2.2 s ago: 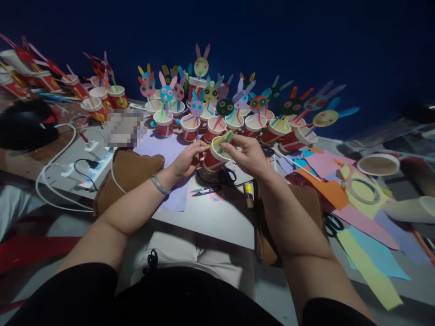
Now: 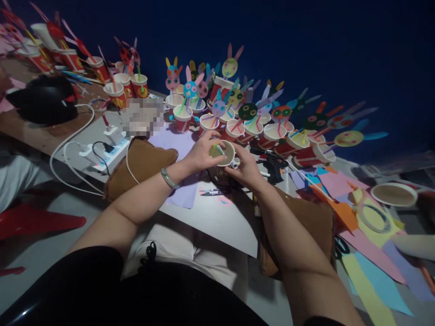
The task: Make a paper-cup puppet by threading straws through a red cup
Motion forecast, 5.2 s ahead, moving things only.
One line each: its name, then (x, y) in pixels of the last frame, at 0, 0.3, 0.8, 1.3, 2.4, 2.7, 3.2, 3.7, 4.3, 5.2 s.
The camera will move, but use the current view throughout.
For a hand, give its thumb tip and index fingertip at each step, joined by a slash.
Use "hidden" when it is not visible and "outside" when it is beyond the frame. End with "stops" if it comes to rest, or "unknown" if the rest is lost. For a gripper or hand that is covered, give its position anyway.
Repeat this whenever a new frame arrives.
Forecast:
green straw: (217, 148) (215, 152) (212, 145) (205, 143) (211, 153) (210, 154) (212, 151) (206, 144) stops
left hand: (224, 158)/(224, 149) (221, 159)/(220, 155) (225, 153)/(220, 138) (224, 143)/(217, 137) (217, 160)/(221, 158) (218, 163)/(221, 160) (221, 156)/(219, 159) (220, 147)/(220, 146) (217, 146)/(219, 150) (220, 144)/(224, 147)

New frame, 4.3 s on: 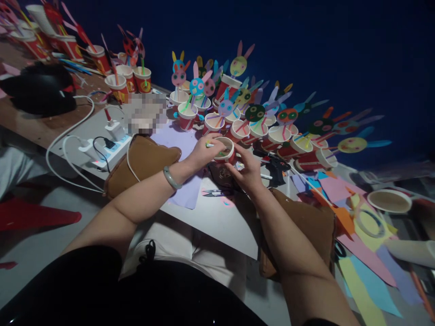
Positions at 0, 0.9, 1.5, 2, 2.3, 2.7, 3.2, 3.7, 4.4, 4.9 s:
red paper cup: (224, 152) (226, 152) (232, 147) (227, 151) (224, 154) (241, 142) (232, 146) (233, 149) (227, 157) (223, 158)
green straw: (210, 145) (209, 143) (226, 137) (226, 141) (226, 142) (241, 136) (233, 142) (234, 145) (229, 139) (220, 143)
yellow straw: hidden hidden hidden hidden hidden (235, 134) (227, 140) (228, 142) (223, 141) (215, 144)
left hand: (223, 147)/(225, 151) (225, 145)/(229, 148) (232, 141)/(230, 140) (231, 141)/(226, 142) (231, 143)/(226, 144) (233, 151)/(234, 123) (238, 162)/(232, 135) (238, 166)/(232, 137) (235, 148)/(232, 144) (230, 152)/(226, 148)
right hand: (223, 164)/(228, 143) (224, 164)/(232, 142) (227, 161)/(239, 143) (222, 165)/(233, 148) (220, 166)/(230, 149) (233, 158)/(249, 143) (241, 155)/(238, 144) (253, 144)/(252, 141) (238, 151)/(238, 153) (232, 153)/(234, 155)

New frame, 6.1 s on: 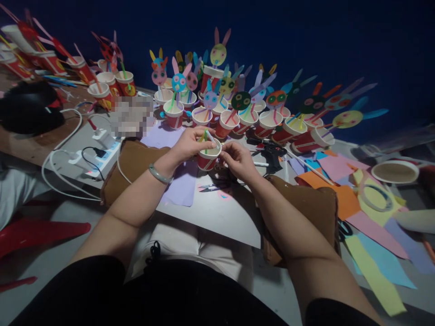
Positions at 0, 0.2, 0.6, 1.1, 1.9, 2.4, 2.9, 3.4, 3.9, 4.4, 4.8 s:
red paper cup: (209, 155) (208, 155) (210, 157) (211, 160) (214, 162) (219, 151) (227, 141) (228, 143) (223, 148) (230, 143) (227, 148)
green straw: (206, 139) (206, 138) (207, 139) (211, 142) (216, 143) (226, 144) (233, 138) (237, 140) (228, 147) (241, 141) (238, 145)
yellow straw: (202, 139) hidden hidden hidden hidden (220, 143) (226, 138) (228, 140) (221, 145) (232, 139) (230, 143)
left hand: (216, 146)/(216, 142) (215, 145)/(215, 141) (216, 146)/(216, 143) (218, 152)/(217, 148) (217, 150)/(217, 151) (206, 141)/(209, 132) (216, 141)/(211, 138) (220, 142)/(213, 140) (211, 146)/(208, 145) (222, 137)/(219, 136) (222, 147)/(221, 134)
right hand: (216, 152)/(220, 153) (214, 153)/(219, 151) (222, 154)/(219, 154) (218, 152)/(222, 150) (216, 149)/(225, 151) (230, 145)/(236, 145) (233, 138)/(243, 140) (227, 145)/(235, 133) (225, 150)/(224, 149) (230, 141)/(234, 149) (226, 148)/(228, 152)

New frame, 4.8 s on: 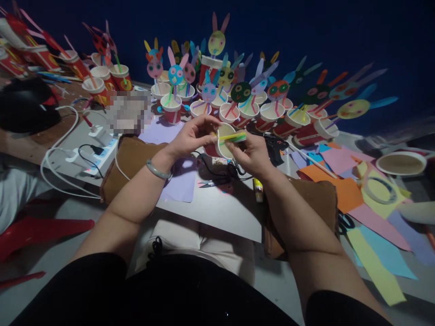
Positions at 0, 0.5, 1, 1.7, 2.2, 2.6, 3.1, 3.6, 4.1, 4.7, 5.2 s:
red paper cup: (226, 142) (223, 157) (222, 164) (226, 149) (226, 147) (225, 147) (233, 136) (235, 132) (233, 130) (220, 154) (215, 160)
green straw: (238, 139) (233, 146) (227, 153) (235, 145) (237, 143) (235, 143) (260, 123) (249, 121) (245, 118) (227, 137) (218, 142)
yellow straw: (229, 137) (227, 146) (222, 153) (224, 145) (223, 144) (222, 145) (245, 122) (241, 117) (240, 117) (219, 137) (212, 145)
left hand: (221, 142)/(219, 128) (220, 157)/(221, 151) (221, 169)/(213, 162) (218, 157)/(223, 120) (221, 163)/(222, 154) (220, 161)/(221, 153) (218, 156)/(224, 149) (229, 148)/(228, 147) (225, 143)/(226, 146) (220, 126)/(225, 127) (223, 138)/(222, 132)
right hand: (226, 143)/(228, 147) (225, 153)/(224, 152) (221, 161)/(225, 161) (230, 147)/(232, 152) (231, 145)/(236, 152) (230, 146)/(236, 153) (241, 126)/(245, 134) (254, 116)/(244, 130) (246, 124)/(245, 128) (236, 146)/(230, 147) (229, 151)/(222, 150)

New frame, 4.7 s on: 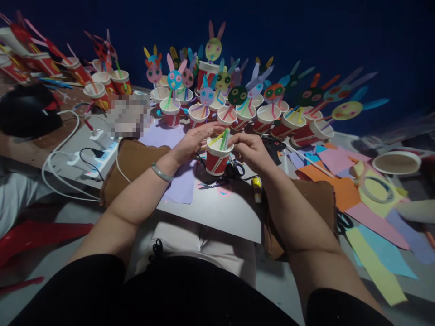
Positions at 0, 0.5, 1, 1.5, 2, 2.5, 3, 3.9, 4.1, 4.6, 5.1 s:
green straw: (224, 139) (217, 144) (216, 143) (228, 129) (225, 125) (224, 127) (228, 137) (220, 150) stops
yellow straw: (217, 139) (211, 147) (211, 146) (221, 130) (221, 127) (218, 127) (222, 137) (214, 153) stops
left hand: (217, 128)/(223, 129) (221, 140)/(220, 134) (218, 135)/(217, 131) (219, 130)/(220, 133) (221, 140)/(217, 137) (222, 148)/(216, 135) (221, 157)/(221, 141) (223, 145)/(223, 143) (223, 145)/(222, 142) (223, 143)/(217, 142) (218, 142)/(215, 144)
right hand: (234, 148)/(228, 149) (227, 153)/(221, 152) (226, 151)/(222, 149) (231, 142)/(232, 142) (231, 141)/(231, 139) (230, 133)/(229, 136) (225, 139)/(230, 136) (215, 147)/(222, 151) stops

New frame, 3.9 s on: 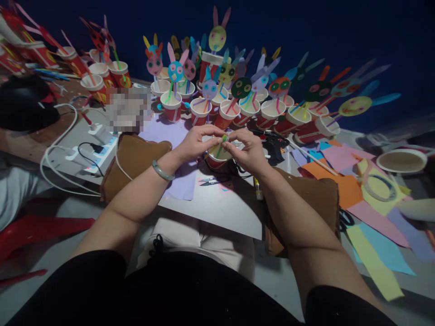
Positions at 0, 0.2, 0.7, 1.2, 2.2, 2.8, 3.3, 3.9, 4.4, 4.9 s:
left hand: (226, 140)/(226, 138) (226, 141)/(224, 138) (226, 139)/(220, 137) stops

